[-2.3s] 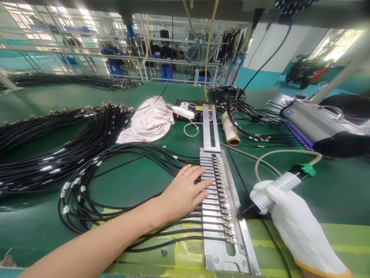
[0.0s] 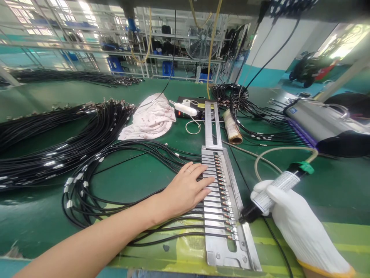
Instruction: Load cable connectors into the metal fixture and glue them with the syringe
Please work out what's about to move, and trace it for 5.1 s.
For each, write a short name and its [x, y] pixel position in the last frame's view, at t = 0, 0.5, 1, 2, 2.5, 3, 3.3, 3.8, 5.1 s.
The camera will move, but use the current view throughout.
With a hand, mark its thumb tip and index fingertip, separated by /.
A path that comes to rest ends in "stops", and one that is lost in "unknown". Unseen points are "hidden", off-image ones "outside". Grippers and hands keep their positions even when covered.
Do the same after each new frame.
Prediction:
right hand: [265, 185]/[257, 189] [265, 185]/[256, 188] [268, 187]/[258, 190] [273, 184]/[262, 186] [267, 187]/[257, 190] stops

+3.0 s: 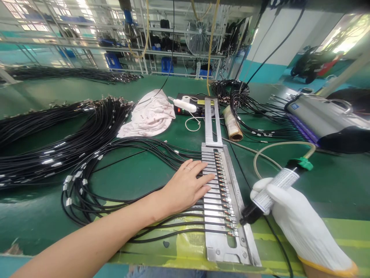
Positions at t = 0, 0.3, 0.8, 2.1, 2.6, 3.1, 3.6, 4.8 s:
glue syringe with green cap: [276, 188] [276, 188] [276, 189] [276, 189] [278, 189] [276, 190] [278, 189] [290, 153]
right hand: [266, 184]/[256, 187] [266, 183]/[256, 187] [264, 185]/[255, 187] [265, 185]/[256, 187] [266, 184]/[257, 186] [266, 185]/[256, 188] [266, 185]/[257, 187] [262, 147]/[259, 138]

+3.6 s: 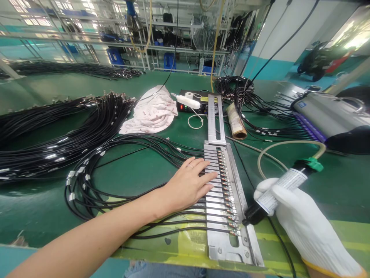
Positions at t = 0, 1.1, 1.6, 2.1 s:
glue syringe with green cap: [282, 189] [296, 152] [238, 158] [228, 155]
slotted metal fixture: [227, 202] [227, 202] [227, 202] [215, 154]
right hand: [270, 185]/[260, 186] [267, 145]/[263, 136] [244, 156]/[228, 142] [226, 146]/[221, 141]

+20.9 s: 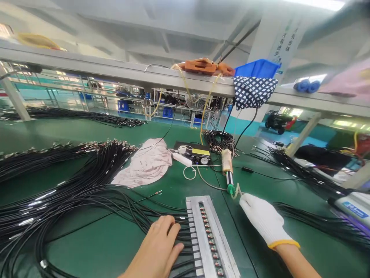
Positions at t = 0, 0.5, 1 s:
bundle of black cables: [98, 205] [104, 204] [107, 203]
right hand: [246, 198]/[244, 205] [231, 164]/[238, 167] [217, 163]/[222, 166]

